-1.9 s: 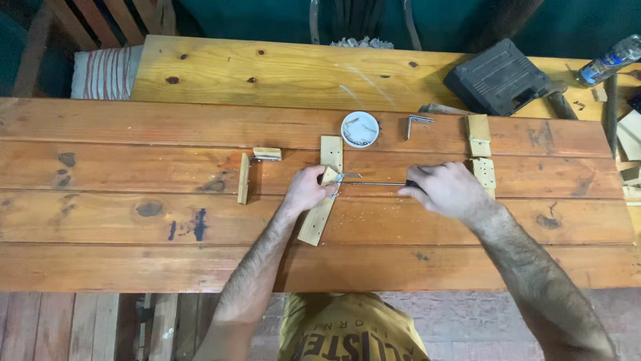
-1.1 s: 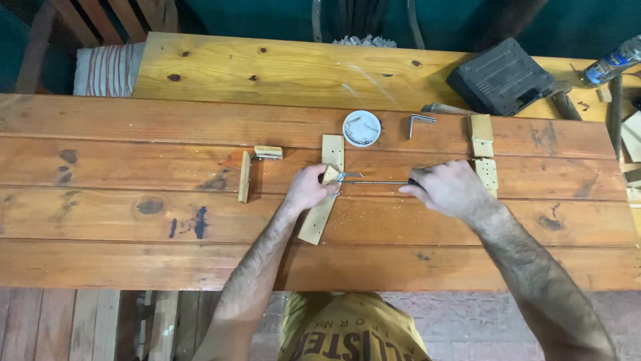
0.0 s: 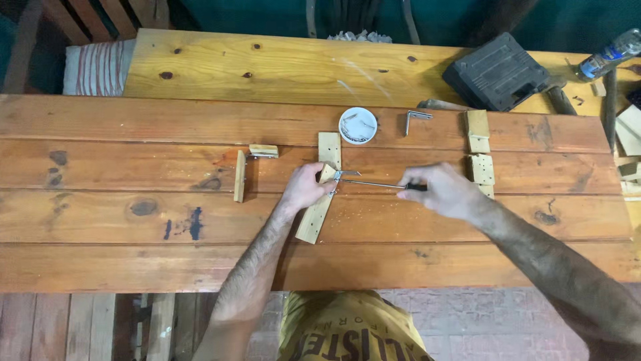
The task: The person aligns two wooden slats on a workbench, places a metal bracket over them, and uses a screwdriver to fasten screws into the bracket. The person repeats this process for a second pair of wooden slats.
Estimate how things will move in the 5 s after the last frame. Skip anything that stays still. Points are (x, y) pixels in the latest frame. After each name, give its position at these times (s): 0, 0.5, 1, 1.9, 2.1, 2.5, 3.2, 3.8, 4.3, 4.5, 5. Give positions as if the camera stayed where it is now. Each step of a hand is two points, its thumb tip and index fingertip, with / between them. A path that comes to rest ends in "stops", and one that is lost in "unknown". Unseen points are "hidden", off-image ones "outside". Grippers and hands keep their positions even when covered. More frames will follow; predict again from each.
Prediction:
right hand: (402, 196)/(401, 190) (417, 189)/(412, 193) (403, 187)/(398, 187) (403, 192)/(403, 191) (400, 195)/(398, 188) (413, 191)/(411, 194) (397, 191)/(391, 189) (415, 194)/(404, 195) (402, 191)/(400, 192) (400, 197)/(401, 185) (412, 195)/(409, 198)

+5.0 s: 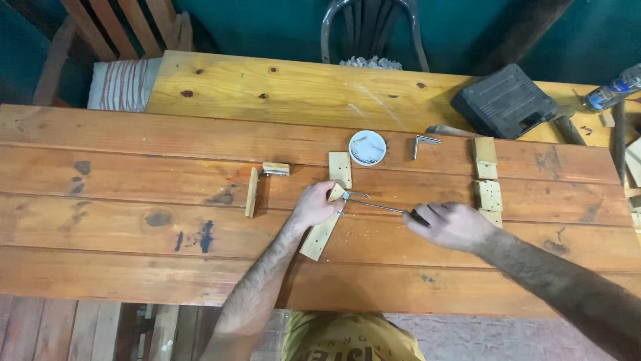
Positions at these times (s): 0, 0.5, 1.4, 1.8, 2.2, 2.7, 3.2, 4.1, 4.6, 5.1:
right hand: (420, 217)/(417, 219) (408, 214)/(407, 210) (422, 219)/(412, 220) (407, 218)/(411, 214) (416, 223)/(409, 211) (422, 217)/(416, 216) (409, 219)/(407, 208) (422, 222)/(406, 218) (408, 213)/(403, 210) (411, 225)/(406, 203)

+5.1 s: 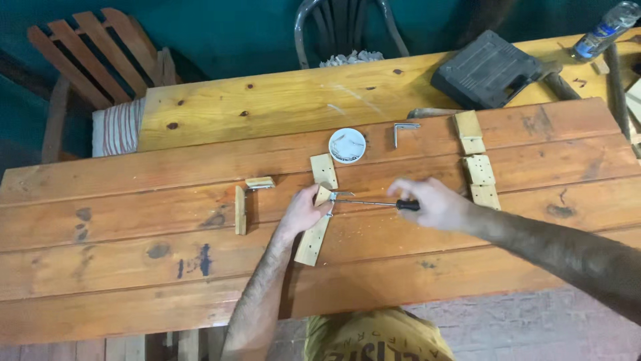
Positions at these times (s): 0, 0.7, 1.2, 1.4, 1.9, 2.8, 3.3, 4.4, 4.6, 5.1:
right hand: (399, 215)/(390, 194) (394, 204)/(392, 203) (396, 219)/(393, 199) (401, 213)/(394, 210) (392, 205)/(394, 206) (407, 219)/(398, 219) (397, 218)/(397, 213) (402, 209)/(401, 207) (400, 210)/(399, 200) (392, 207)/(398, 209)

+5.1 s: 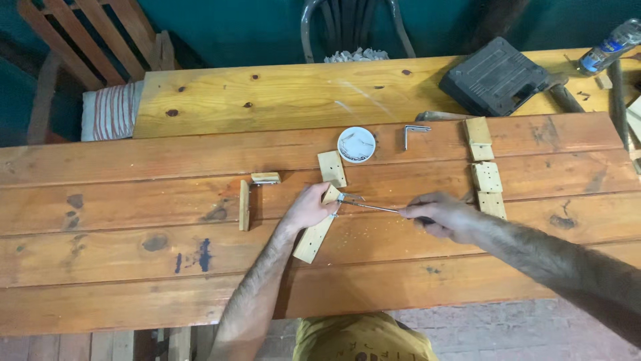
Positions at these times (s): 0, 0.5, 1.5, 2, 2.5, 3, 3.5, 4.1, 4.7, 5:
right hand: (401, 211)/(406, 214) (414, 220)/(414, 220) (405, 218)/(411, 212) (411, 216)/(413, 218) (404, 217)/(414, 223) (420, 217)/(415, 218) (406, 213)/(410, 219) (415, 218)/(412, 215) (413, 221)/(410, 210) (421, 222)/(417, 217)

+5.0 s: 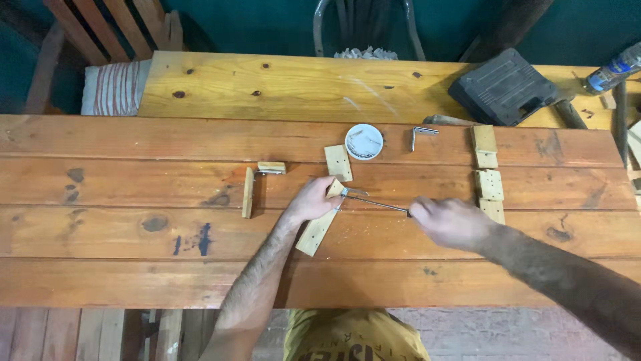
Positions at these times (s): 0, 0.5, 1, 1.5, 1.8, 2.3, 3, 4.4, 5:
right hand: (424, 222)/(421, 217) (411, 228)/(412, 208) (411, 217)/(415, 208) (407, 209)/(404, 198) (411, 217)/(419, 206) (407, 226)/(413, 212) (410, 208)/(416, 215) (414, 219)/(416, 209) (406, 211)/(412, 221)

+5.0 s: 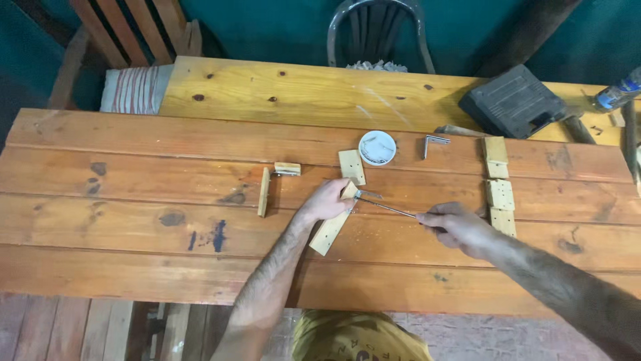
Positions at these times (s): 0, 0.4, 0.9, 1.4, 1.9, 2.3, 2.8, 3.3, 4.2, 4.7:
black-handled screwdriver: (404, 213) (405, 215) (405, 212) (405, 210) (405, 212) (404, 208) (405, 210) (415, 216) (415, 228) (413, 205)
long wooden slat with metal bracket: (335, 219) (334, 218) (334, 218) (335, 219) (334, 219) (336, 219) (335, 217) (338, 219) (340, 212) (336, 190)
left hand: (354, 201)/(349, 196) (356, 201)/(351, 196) (354, 201)/(349, 196) (355, 203)/(350, 198) (356, 203)/(352, 196) (356, 203)/(353, 196) (357, 201)/(354, 195) (355, 199)/(354, 190) (353, 205)/(352, 191) (347, 181)/(343, 167)
right hand: (418, 216)/(424, 227) (418, 228)/(421, 215) (423, 223)/(430, 216) (425, 226)/(425, 203) (420, 211)/(425, 218) (426, 218)/(430, 215) (422, 213)/(429, 221) (436, 229)/(442, 222) (440, 231)/(442, 227) (437, 219)/(441, 213)

